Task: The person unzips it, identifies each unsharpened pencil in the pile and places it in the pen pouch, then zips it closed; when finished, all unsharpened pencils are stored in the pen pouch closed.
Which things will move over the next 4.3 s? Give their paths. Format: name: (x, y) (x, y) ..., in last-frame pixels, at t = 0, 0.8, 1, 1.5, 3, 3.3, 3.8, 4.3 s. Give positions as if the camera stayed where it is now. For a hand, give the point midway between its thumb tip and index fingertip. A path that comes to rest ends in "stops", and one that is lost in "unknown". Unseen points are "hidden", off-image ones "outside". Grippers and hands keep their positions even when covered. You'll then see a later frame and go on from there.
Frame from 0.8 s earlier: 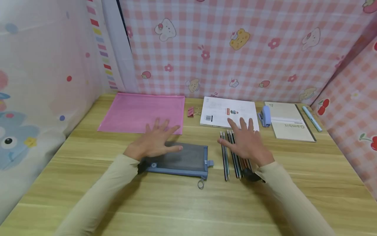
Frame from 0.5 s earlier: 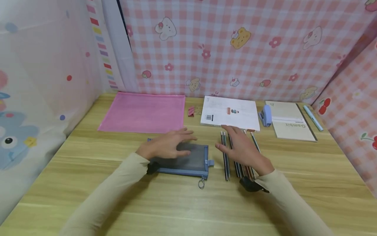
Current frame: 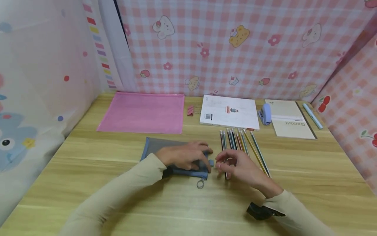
blue mesh pen pouch: (174, 157) (180, 165) (181, 170) (186, 161) (184, 148) (177, 148) stops
black striped pencil: (223, 147) (223, 147) (223, 147) (223, 147) (223, 147) (223, 147) (223, 147) (221, 156)
left hand: (203, 168) (203, 134) (201, 132) (190, 120) (181, 127) (178, 128) (183, 135) (182, 135)
right hand: (214, 161) (205, 146) (202, 143) (195, 153) (188, 173) (198, 160) (217, 151) (216, 151)

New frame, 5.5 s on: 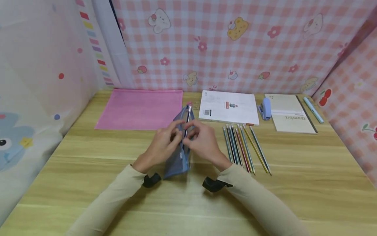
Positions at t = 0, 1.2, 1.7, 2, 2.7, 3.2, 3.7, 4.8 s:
dark blue striped pencil: (232, 147) (232, 147) (228, 150) (230, 150) (218, 135) (196, 128) (185, 133) hidden
teal striped pencil: (227, 146) (227, 146) (227, 146) (224, 150) (223, 154) stops
right hand: (184, 134) (231, 145) (227, 145) (226, 145) (216, 128) (196, 118) (186, 133) (236, 147)

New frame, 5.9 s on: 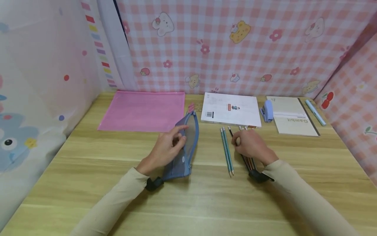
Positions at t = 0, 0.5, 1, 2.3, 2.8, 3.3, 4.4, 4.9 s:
black striped pencil: (238, 148) (227, 142) (199, 131) hidden hidden hidden hidden hidden
yellow striped pencil: (246, 148) (246, 148) (246, 148) (246, 148) (250, 153) (248, 149) (202, 129) (192, 133)
right hand: (232, 144) (220, 134) (198, 122) (244, 145) (240, 147) (237, 145) (201, 121) (189, 138)

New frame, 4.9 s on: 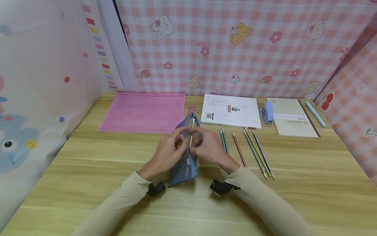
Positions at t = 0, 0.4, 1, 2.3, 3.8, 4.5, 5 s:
yellow striped pencil: (258, 153) (258, 153) (258, 153) (252, 152) (192, 135) hidden hidden
teal striped pencil: (254, 154) (254, 154) (254, 154) (246, 154) stops
right hand: (189, 140) (199, 138) (257, 141) (247, 153) (189, 144) (194, 167) (191, 171)

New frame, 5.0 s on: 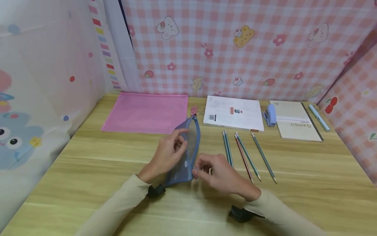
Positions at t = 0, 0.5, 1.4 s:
left hand: (188, 136) (190, 164) (161, 175)
right hand: (193, 171) (192, 162) (208, 135)

